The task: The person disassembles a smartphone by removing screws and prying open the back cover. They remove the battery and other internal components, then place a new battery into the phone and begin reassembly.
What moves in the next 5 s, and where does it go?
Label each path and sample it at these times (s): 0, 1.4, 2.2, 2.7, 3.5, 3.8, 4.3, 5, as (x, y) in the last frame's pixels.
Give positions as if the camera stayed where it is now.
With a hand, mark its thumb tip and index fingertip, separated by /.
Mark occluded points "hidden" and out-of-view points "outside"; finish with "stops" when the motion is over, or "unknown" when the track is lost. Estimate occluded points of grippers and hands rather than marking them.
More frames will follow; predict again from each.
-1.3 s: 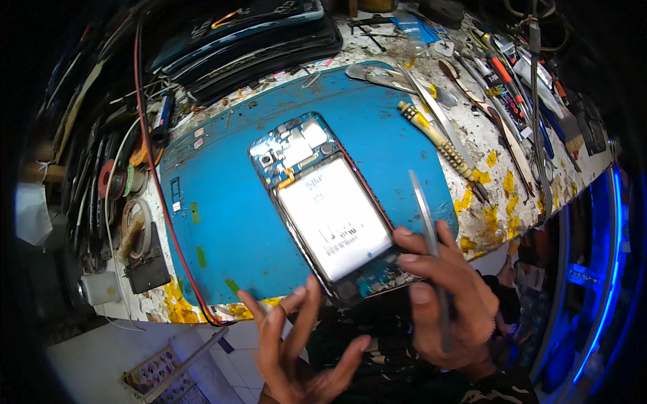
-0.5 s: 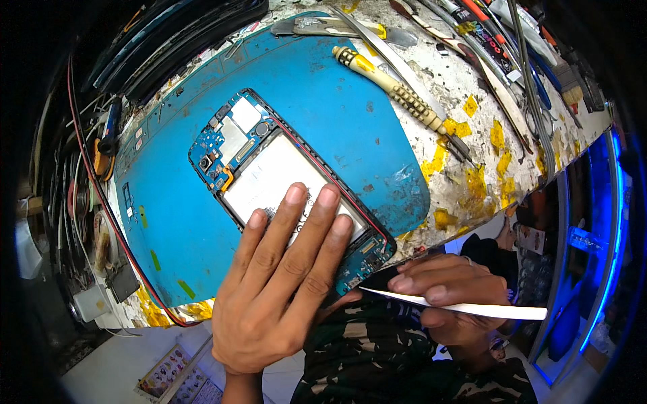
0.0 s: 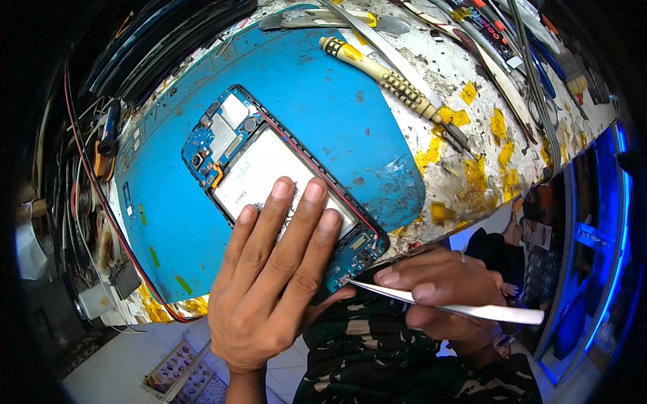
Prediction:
metal tweezers: (447, 304) (455, 291) (420, 304) (414, 309) (449, 307) (495, 299) (515, 294) (527, 302)
small blue charging circuit board: (352, 259) (331, 294) (326, 332) (325, 337) (368, 337) (419, 330) (450, 324) (448, 334)
left hand: (358, 292)/(323, 208) (318, 298)/(301, 269) (297, 343)/(284, 332) (302, 347)/(285, 335) (345, 349)/(318, 348) (380, 352)/(361, 357) (406, 340)/(394, 356) (407, 336)/(387, 331)
right hand: (401, 324)/(415, 290) (390, 353)/(395, 313) (349, 342)/(353, 318) (348, 349)/(358, 326) (382, 353)/(402, 337) (425, 337)/(454, 320) (445, 325)/(480, 311) (441, 345)/(496, 331)

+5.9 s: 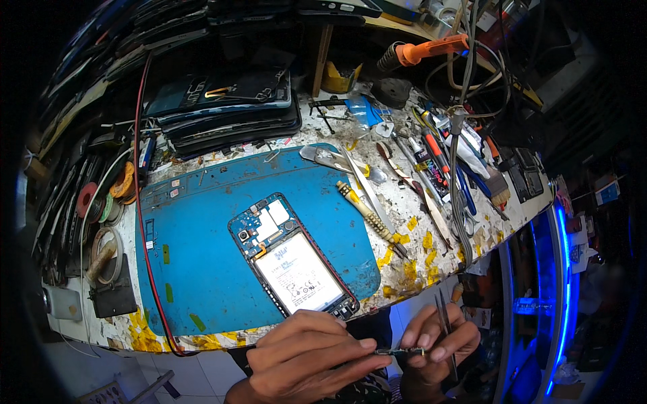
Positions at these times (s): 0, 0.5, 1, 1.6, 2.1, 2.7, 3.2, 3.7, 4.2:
metal tweezers: (447, 333) (446, 322) (452, 323) (454, 322) (457, 324) (453, 321) (454, 321) (443, 309) (443, 312)
small blue charging circuit board: (400, 351) (394, 348) (396, 345) (397, 348) (394, 351) (391, 351) (391, 348) (382, 340) (384, 347)
left hand: (375, 359)/(362, 343) (376, 360)/(363, 352) (371, 357)/(363, 353) (374, 359)/(364, 353) (373, 356)/(358, 351) (372, 362)/(354, 359) (369, 352)/(355, 348) (359, 339)/(353, 340) (364, 347)/(351, 342)
right hand: (401, 362)/(430, 347) (408, 358)/(436, 341) (404, 355)/(439, 343) (406, 359)/(438, 345) (401, 366)/(435, 350) (402, 363)/(432, 345) (399, 361)/(430, 346) (406, 340)/(426, 326) (402, 363)/(425, 332)

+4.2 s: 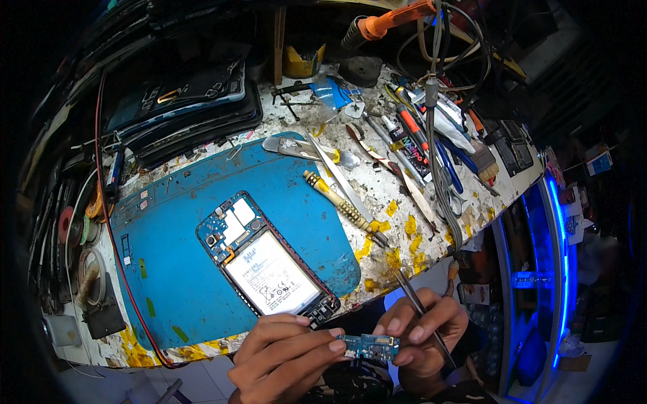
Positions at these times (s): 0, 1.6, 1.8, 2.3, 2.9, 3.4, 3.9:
opened smartphone with white battery: (265, 262) (255, 262) (323, 216) (249, 228) (182, 93) (161, 97) (162, 94)
metal tweezers: (424, 316) (397, 186) stops
small blue charging circuit board: (369, 347) (202, 294) (205, 294) (222, 303) (219, 302) (219, 299) (227, 317)
left hand: (349, 348)/(333, 344) (198, 320)/(184, 308) (203, 315)/(187, 301) (216, 317)/(203, 305) (217, 314)/(204, 306) (216, 313)/(205, 308) (218, 324)/(206, 321)
right hand: (389, 364)/(412, 330) (262, 314)/(277, 239) (325, 271)/(358, 197) (285, 285)/(273, 207) (218, 118)/(199, 75) (184, 110)/(183, 75) (248, 324)/(236, 302)

